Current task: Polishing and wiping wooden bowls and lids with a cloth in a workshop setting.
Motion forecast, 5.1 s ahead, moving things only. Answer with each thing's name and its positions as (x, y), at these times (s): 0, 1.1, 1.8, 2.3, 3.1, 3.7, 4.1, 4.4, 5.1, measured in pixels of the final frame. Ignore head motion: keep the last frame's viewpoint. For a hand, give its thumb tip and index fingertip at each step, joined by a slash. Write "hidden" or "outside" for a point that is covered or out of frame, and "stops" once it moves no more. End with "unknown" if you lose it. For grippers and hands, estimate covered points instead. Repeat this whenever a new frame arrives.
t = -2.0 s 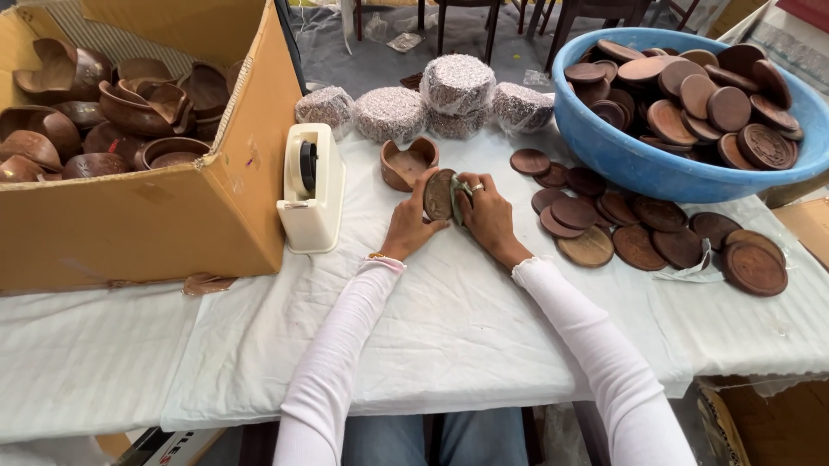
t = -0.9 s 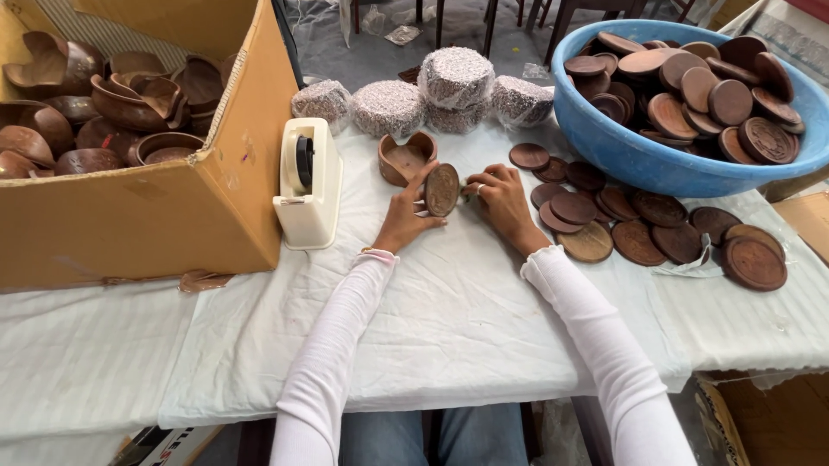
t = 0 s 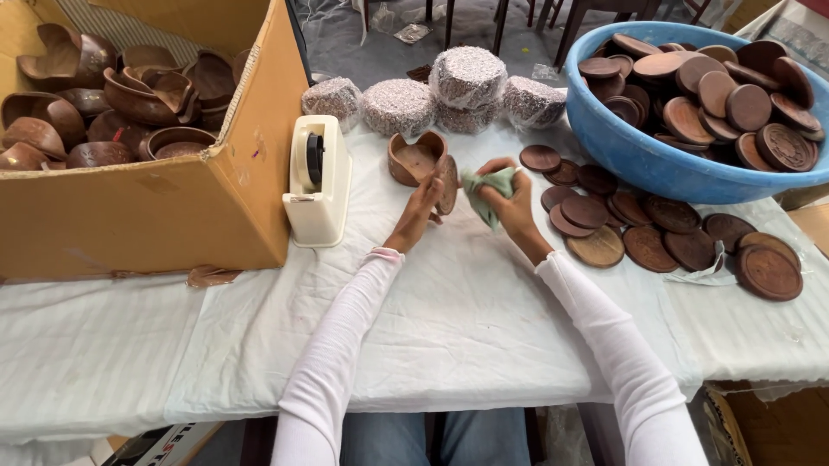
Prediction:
round carved wooden lid: (447, 185) (446, 194) (455, 188) (462, 195) (451, 195) (438, 187) (457, 195) (455, 196) (451, 203)
small green cloth: (487, 193) (462, 195) (452, 214) (470, 197) (463, 203) (458, 200) (470, 194) (475, 191) (456, 195)
left hand: (446, 189)/(446, 166) (431, 177)/(460, 174) (439, 181)/(462, 170) (449, 188)/(467, 168) (450, 189)/(462, 172) (423, 174)/(435, 166) (461, 215)/(461, 182) (459, 215)/(458, 184) (458, 215)/(454, 189)
right hand: (477, 189)/(481, 173) (462, 193)/(466, 172) (453, 205)/(464, 181) (470, 189)/(483, 173) (460, 196)/(469, 182) (458, 196)/(458, 179) (465, 199)/(465, 183) (474, 190)/(479, 171) (461, 206)/(453, 174)

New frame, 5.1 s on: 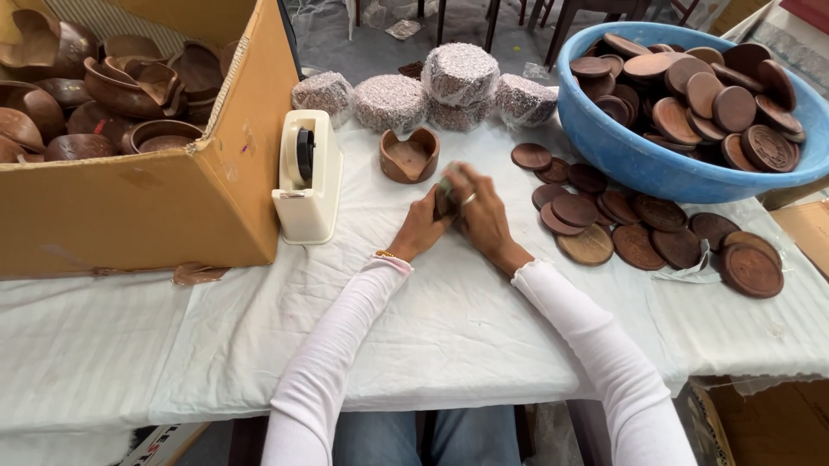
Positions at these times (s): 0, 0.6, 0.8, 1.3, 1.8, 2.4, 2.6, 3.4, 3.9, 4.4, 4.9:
small green cloth: (449, 193) (466, 185) (456, 189) (451, 188) (466, 189) (459, 192) (460, 191) (464, 194) (448, 190) (440, 191) (462, 192)
right hand: (453, 203)/(446, 171) (470, 178)/(471, 160) (456, 194)/(458, 161) (455, 192)/(451, 161) (472, 183)/(468, 164) (464, 180)/(458, 164) (465, 182)/(460, 163) (468, 179)/(464, 166) (452, 192)/(443, 165) (450, 210)/(433, 175) (462, 184)/(461, 164)

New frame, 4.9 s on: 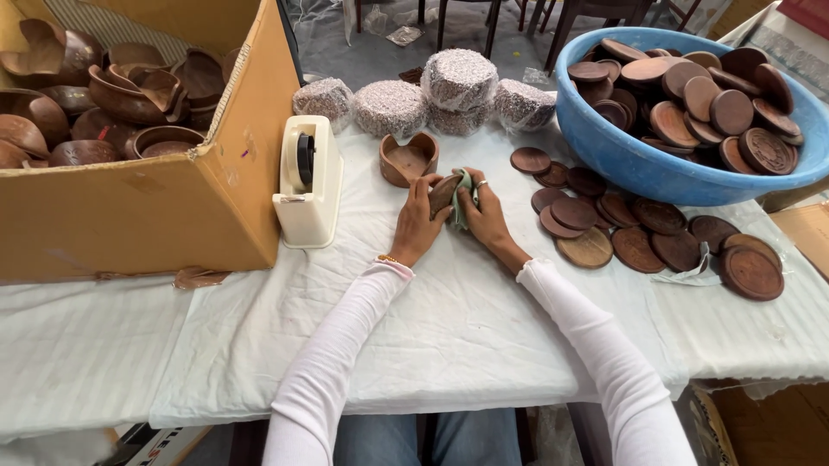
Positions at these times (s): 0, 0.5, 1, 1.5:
small green cloth: (461, 195) (457, 193) (442, 198) (459, 191)
right hand: (461, 187)/(459, 167) (456, 190)/(455, 164) (444, 209)/(427, 178) (458, 199)/(456, 165)

